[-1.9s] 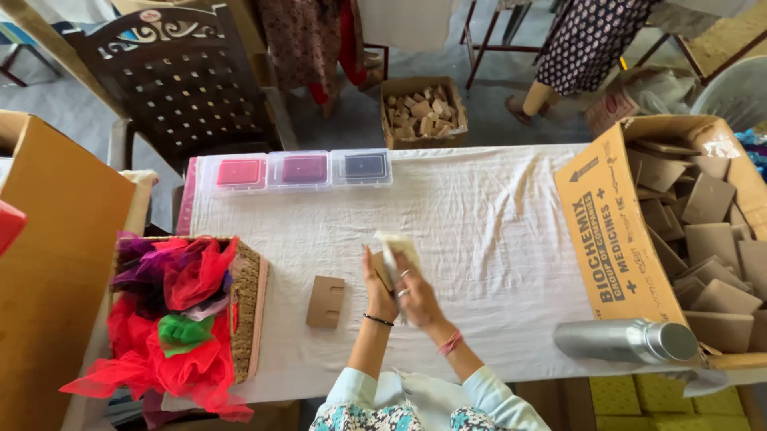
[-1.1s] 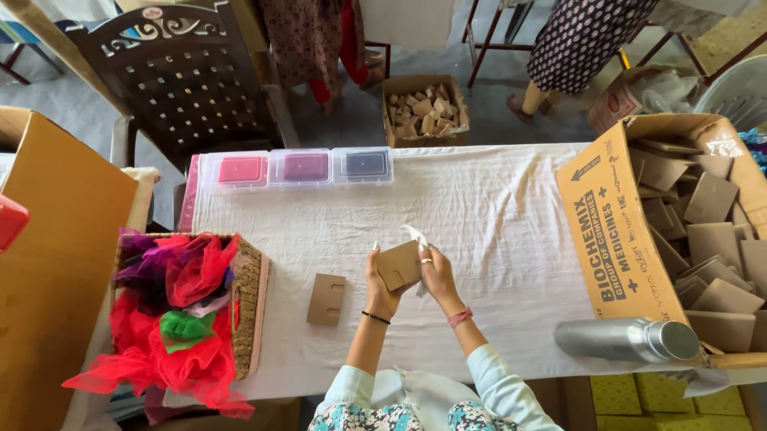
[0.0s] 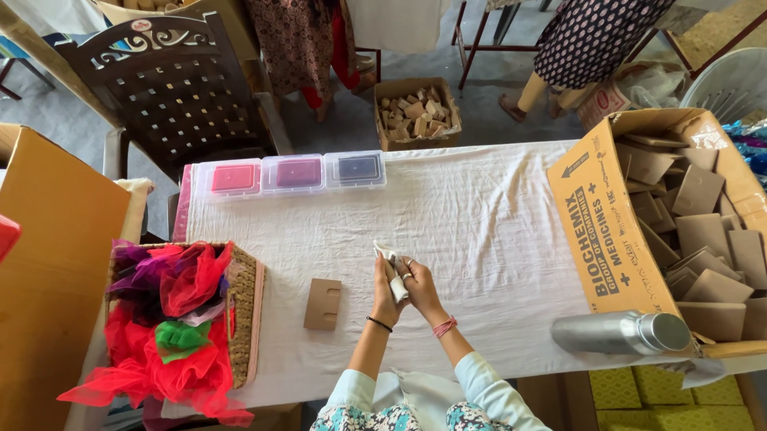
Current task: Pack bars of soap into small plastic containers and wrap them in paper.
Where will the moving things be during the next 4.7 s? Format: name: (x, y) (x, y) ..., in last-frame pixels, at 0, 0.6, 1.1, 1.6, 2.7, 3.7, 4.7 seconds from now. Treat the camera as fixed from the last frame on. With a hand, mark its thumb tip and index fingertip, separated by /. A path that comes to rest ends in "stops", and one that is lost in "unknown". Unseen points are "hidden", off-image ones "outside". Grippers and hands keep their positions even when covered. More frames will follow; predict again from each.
brown slotted rectangular block: (389, 273) (363, 265) (379, 270) (370, 276) (393, 288) (408, 291) (384, 282)
white wiping cloth: (393, 273) (396, 267) (382, 246) (372, 255) (385, 265) (404, 278) (390, 272)
left hand: (377, 257)/(401, 258) (330, 253)/(363, 241) (357, 252)/(388, 246) (353, 259)/(380, 257) (398, 293)/(392, 286) (395, 281)/(394, 271) (366, 270)/(385, 254)
right hand: (398, 261)/(390, 265) (414, 273)/(399, 261) (399, 266)/(394, 243) (388, 281)/(374, 258) (403, 283)/(400, 273) (410, 290)/(405, 294) (398, 290)/(386, 275)

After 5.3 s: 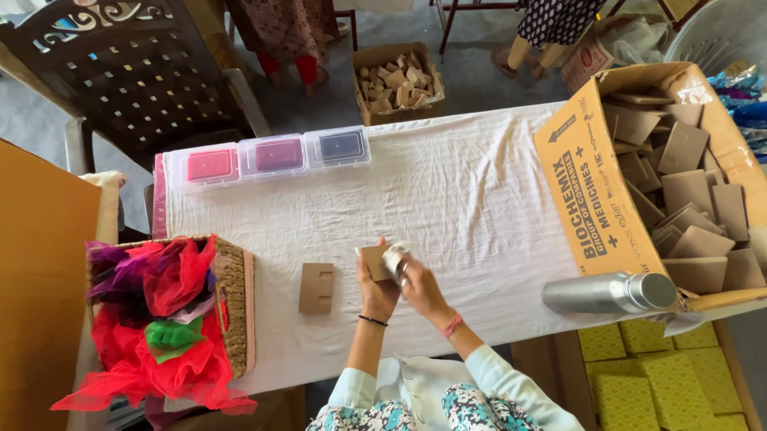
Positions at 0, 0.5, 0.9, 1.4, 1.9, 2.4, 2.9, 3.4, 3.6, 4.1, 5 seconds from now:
brown slotted rectangular block: (376, 262) (387, 264) (392, 271) (373, 267) (388, 270) (400, 261) (387, 259) (377, 269) (388, 267) (398, 263) (405, 268)
white wiping cloth: (395, 260) (401, 253) (396, 252) (399, 269) (397, 250) (365, 268) (361, 269) (393, 252) (396, 243) (430, 252) (427, 276)
left hand: (358, 254)/(384, 238) (370, 252)/(398, 244) (377, 257)/(402, 250) (353, 257)/(385, 250) (364, 253)/(401, 248) (347, 259)/(390, 238) (339, 258)/(377, 236) (362, 247)/(390, 237) (377, 254)/(390, 243) (380, 260)/(388, 255) (331, 284)/(292, 277)
right hand: (406, 274)/(391, 254) (406, 265)/(395, 245) (402, 263)/(397, 253) (402, 279)/(399, 266) (410, 262)/(399, 247) (382, 281)/(372, 276) (368, 290)/(361, 275) (390, 271)/(382, 253) (406, 254)/(399, 234) (425, 255)/(423, 250) (414, 269)/(414, 260)

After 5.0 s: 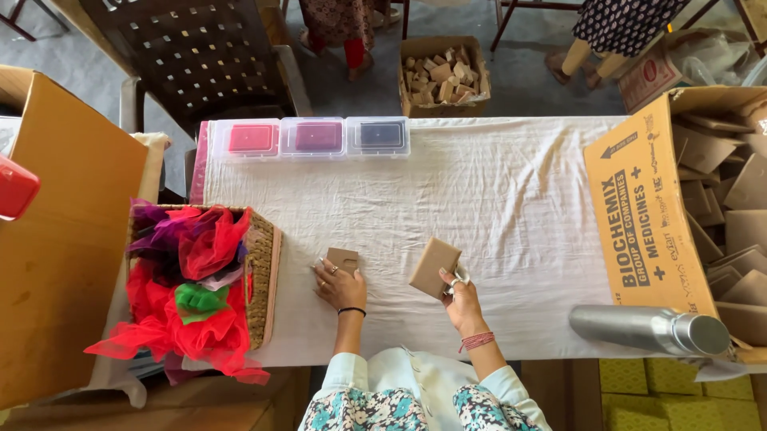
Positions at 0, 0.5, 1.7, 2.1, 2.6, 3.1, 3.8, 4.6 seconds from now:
brown slotted rectangular block: (435, 268) (440, 255) (438, 254) (421, 250) (414, 250) (425, 255) (450, 255) (424, 263)
brown slotted rectangular block: (342, 263) (406, 244) (416, 253) (420, 253) (410, 252) (420, 255) (418, 259) (420, 266)
white wiping cloth: (457, 280) (467, 274) (475, 252) (465, 260) (503, 271) (453, 300) (471, 291) (457, 276)
left hand: (357, 271)/(321, 258) (407, 238)/(409, 232) (397, 228)/(426, 216) (400, 230)/(425, 217) (388, 229)/(406, 223) (415, 232)/(418, 227) (411, 229)/(431, 229) (415, 231)/(447, 240)
right hand: (444, 271)/(445, 261) (458, 262)/(453, 250) (468, 245)/(465, 245) (467, 253)/(461, 252) (503, 253)/(514, 254) (431, 270)/(435, 262) (462, 257)/(460, 254) (453, 276)/(440, 257)

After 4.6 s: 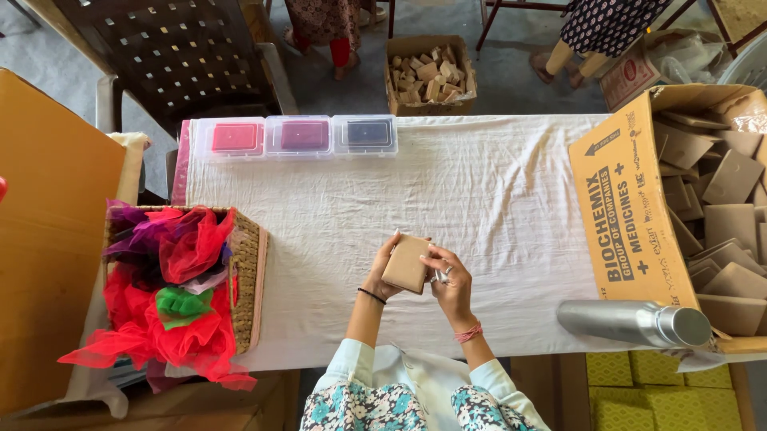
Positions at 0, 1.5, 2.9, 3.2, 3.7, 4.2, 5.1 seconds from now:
brown slotted rectangular block: (407, 263) (401, 257) (392, 252) (389, 253) (418, 257) (404, 250) (415, 260)
white wiping cloth: (440, 275) (421, 286) (407, 259) (407, 266) (445, 248) (438, 241) (448, 239)
left hand: (398, 232)/(429, 239) (381, 231)/(398, 228) (373, 234)/(392, 231) (372, 237)/(387, 236) (404, 244)/(411, 245) (384, 242)/(398, 242) (389, 234)/(431, 250)
right hand: (436, 275)/(423, 257) (400, 281)/(412, 266) (401, 283)/(411, 277) (399, 281)/(394, 266) (445, 244)/(438, 229) (422, 259)/(420, 238) (450, 239)/(448, 227)

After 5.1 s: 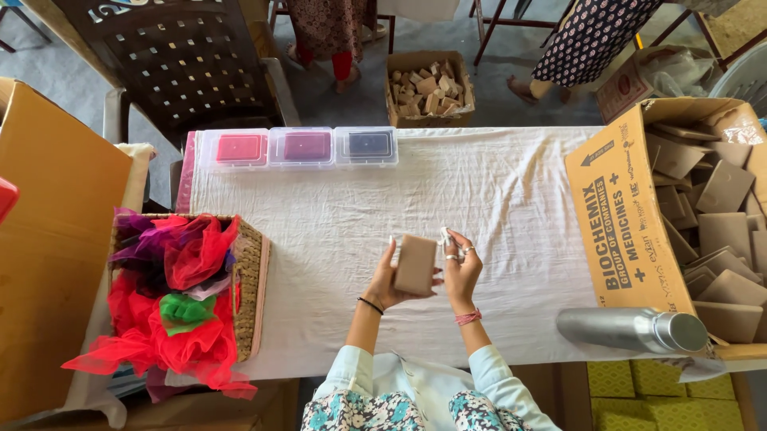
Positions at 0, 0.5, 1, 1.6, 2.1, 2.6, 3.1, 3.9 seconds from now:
brown slotted rectangular block: (416, 265) (406, 264) (408, 284) (414, 272) (414, 272) (414, 272) (418, 262) (426, 273)
white wiping cloth: (448, 243) (482, 266) stops
green net fabric: (187, 311) (187, 311) (187, 311) (187, 311) (187, 311) (187, 311) (176, 301) (404, 265)
left hand: (391, 239)/(432, 255) (392, 253)/(414, 254) (393, 270)/(418, 273) (348, 367)/(316, 323) outside (10, 405)/outside (191, 306)/(149, 290) (383, 262)/(384, 261)
right hand: (450, 243)/(449, 231) (416, 297)/(436, 244) (402, 317)/(413, 254) (493, 266)/(512, 218) (604, 402)/(636, 325) (577, 389)/(585, 349) (424, 266)/(425, 254) (423, 262)/(418, 260)

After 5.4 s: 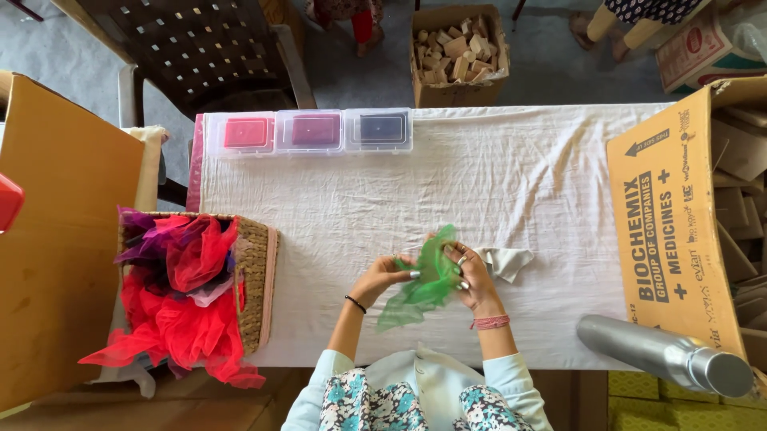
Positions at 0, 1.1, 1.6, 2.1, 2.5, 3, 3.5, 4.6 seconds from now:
green net fabric: (424, 280) (393, 235) (398, 228) (397, 242) (388, 255) (389, 257) (382, 261) (387, 251)
left hand: (413, 276)/(417, 265) (364, 197)/(363, 192) (410, 243)/(404, 223) (386, 272)/(366, 260) (371, 290)/(365, 281) (372, 286)/(363, 277) (396, 283)/(363, 251) (403, 283)/(362, 234)
right hand: (449, 248)/(440, 246) (433, 262)/(433, 260) (425, 264)/(432, 261) (443, 267)/(450, 269) (390, 260)/(388, 238) (395, 268)/(401, 224) (405, 238)/(410, 216) (416, 208)/(423, 206)

